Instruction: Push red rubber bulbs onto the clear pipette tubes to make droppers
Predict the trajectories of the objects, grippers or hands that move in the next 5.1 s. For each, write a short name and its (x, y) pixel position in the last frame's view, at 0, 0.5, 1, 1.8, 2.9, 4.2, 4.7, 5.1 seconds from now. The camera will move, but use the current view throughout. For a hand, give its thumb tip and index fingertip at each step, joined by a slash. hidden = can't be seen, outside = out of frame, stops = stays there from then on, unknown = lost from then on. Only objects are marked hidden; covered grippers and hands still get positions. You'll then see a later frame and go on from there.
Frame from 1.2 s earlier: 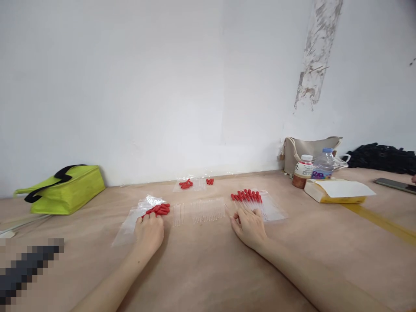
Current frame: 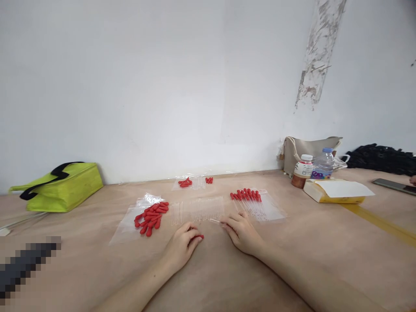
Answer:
red rubber bulb: (200, 236) (199, 230) (201, 234) (202, 241) (233, 196) (226, 198) stops
clear pipette tube: (217, 221) (212, 228) (211, 234) (211, 240) (239, 204) hidden hidden hidden
left hand: (201, 236)/(203, 239) (200, 232)/(203, 228) (203, 234)/(206, 240) (205, 242)/(206, 246) (198, 239)/(200, 239) (198, 240)/(201, 238) (198, 239)/(201, 238) (183, 221)/(182, 224)
right hand: (227, 225)/(220, 224) (222, 231)/(218, 232) (220, 233)/(213, 233) (218, 238)/(217, 243) (238, 198)/(240, 200) (232, 198)/(233, 201) (230, 202)/(229, 204) (232, 202)/(234, 205)

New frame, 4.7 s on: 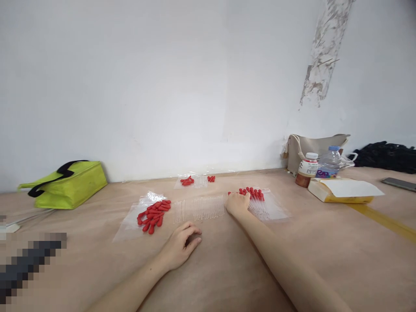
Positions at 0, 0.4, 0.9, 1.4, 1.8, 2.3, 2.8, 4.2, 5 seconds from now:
red rubber bulb: hidden hidden (155, 207) (202, 233) (204, 232) (203, 229) (204, 231) (202, 241) (221, 207)
clear pipette tube: hidden (230, 199) (230, 210) (229, 213) (214, 227) (215, 227) (214, 230) (212, 239) (230, 216)
left hand: (200, 238)/(202, 236) (184, 219)/(184, 222) (160, 204)/(157, 206) (200, 231)/(203, 229) (206, 232)/(209, 233) (205, 232)/(209, 228) (205, 231)/(210, 235) (208, 241)/(208, 245) (201, 235)/(205, 220)
right hand: (232, 200)/(231, 203) (235, 200)/(236, 204) (238, 214)/(233, 211) (239, 215)/(237, 217) (225, 228)/(220, 230) (226, 228)/(222, 230) (224, 230)/(222, 233) (221, 237)/(219, 243) (231, 221)/(232, 226)

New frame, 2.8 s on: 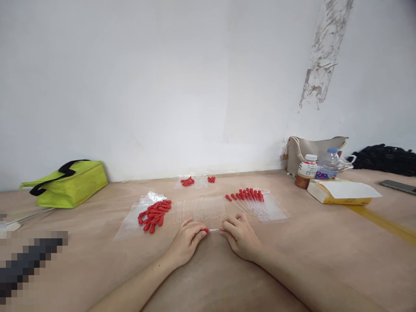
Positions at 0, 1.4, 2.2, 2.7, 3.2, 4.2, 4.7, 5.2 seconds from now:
red rubber bulb: (205, 231) (202, 241) (222, 207) (238, 196) (238, 196) hidden hidden hidden
clear pipette tube: (214, 230) (213, 239) (230, 216) (244, 203) hidden hidden hidden hidden
left hand: (206, 230)/(210, 234) (209, 240)/(208, 245) (202, 235)/(206, 220) (201, 237)/(206, 235) (202, 236)/(205, 238) (202, 236)/(205, 239) (170, 208)/(167, 211) (163, 205)/(163, 205)
right hand: (224, 230)/(222, 233) (221, 237)/(219, 242) (231, 221)/(232, 226) (244, 197)/(247, 204) (241, 200)/(247, 206) (237, 201)/(242, 208) (224, 202)/(228, 205) (226, 202)/(228, 205)

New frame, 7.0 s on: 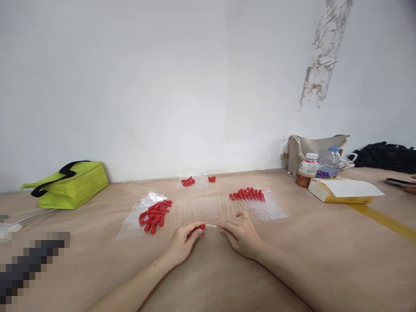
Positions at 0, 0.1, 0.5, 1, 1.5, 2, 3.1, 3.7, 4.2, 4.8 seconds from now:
red rubber bulb: (202, 226) (201, 226) (203, 232) (202, 235) (201, 236) (205, 237) (240, 197) hidden hidden hidden
clear pipette tube: (213, 225) (212, 225) (212, 232) (213, 234) (213, 235) (213, 236) (246, 204) hidden hidden hidden
left hand: (202, 230)/(207, 226) (203, 230)/(207, 228) (205, 234)/(208, 237) (208, 237)/(208, 241) (209, 237)/(210, 240) (205, 241)/(210, 233) (200, 238)/(205, 234) (200, 239)/(205, 234) (164, 217)/(159, 220) (157, 216)/(152, 222)
right hand: (224, 229)/(218, 227) (224, 229)/(217, 228) (225, 230)/(216, 231) (224, 234)/(219, 237) (220, 234)/(218, 241) (221, 238)/(221, 238) (242, 199)/(246, 204) (233, 203)/(234, 204) (238, 206)/(240, 208) (240, 211)/(237, 212)

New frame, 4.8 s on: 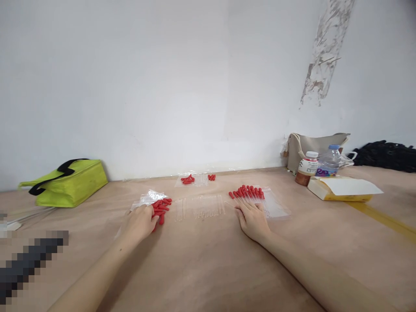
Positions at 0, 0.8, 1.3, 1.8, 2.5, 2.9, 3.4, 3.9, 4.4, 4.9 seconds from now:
red rubber bulb: (155, 214) (198, 229) (202, 226) (205, 232) (203, 236) (203, 234) (229, 194) (235, 193) hidden hidden
clear pipette tube: (234, 207) (215, 224) (214, 225) (214, 230) (213, 234) (211, 234) (236, 202) (241, 200) hidden hidden
left hand: (157, 214)/(152, 220) (202, 230)/(203, 232) (205, 228)/(208, 229) (206, 232)/(211, 237) (208, 236)/(210, 241) (205, 235)/(210, 240) (201, 235)/(207, 222) (202, 237)/(207, 237) (202, 237)/(206, 237) (160, 207)/(160, 208)
right hand: (239, 209)/(237, 210) (225, 225)/(220, 227) (224, 226)/(218, 228) (222, 228)/(217, 231) (220, 234)/(219, 239) (217, 234)/(215, 238) (236, 202)/(238, 211) (236, 197)/(243, 203) (230, 199)/(233, 201) (227, 201)/(226, 200)

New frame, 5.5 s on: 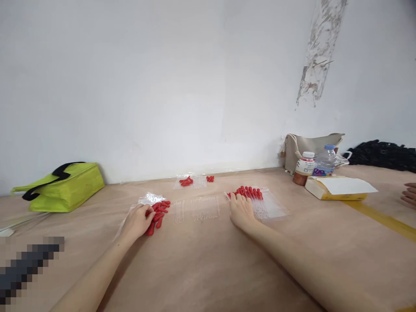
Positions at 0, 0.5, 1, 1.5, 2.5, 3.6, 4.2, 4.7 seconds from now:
red rubber bulb: (149, 212) (176, 208) (200, 231) (203, 231) (201, 238) (240, 194) hidden hidden
clear pipette tube: (228, 197) (225, 210) (212, 229) (212, 230) (211, 236) (244, 201) hidden hidden
left hand: (154, 211)/(153, 215) (174, 212)/(178, 210) (202, 233)/(203, 235) (204, 232)/(208, 234) (207, 239)/(207, 241) (195, 234)/(201, 231) (196, 234)/(201, 234) (163, 208)/(159, 209)
right hand: (235, 205)/(232, 200) (232, 214)/(229, 215) (221, 231)/(216, 232) (221, 230)/(216, 231) (217, 234)/(219, 241) (240, 198)/(244, 204) (229, 201)/(230, 202) (221, 203)/(222, 200)

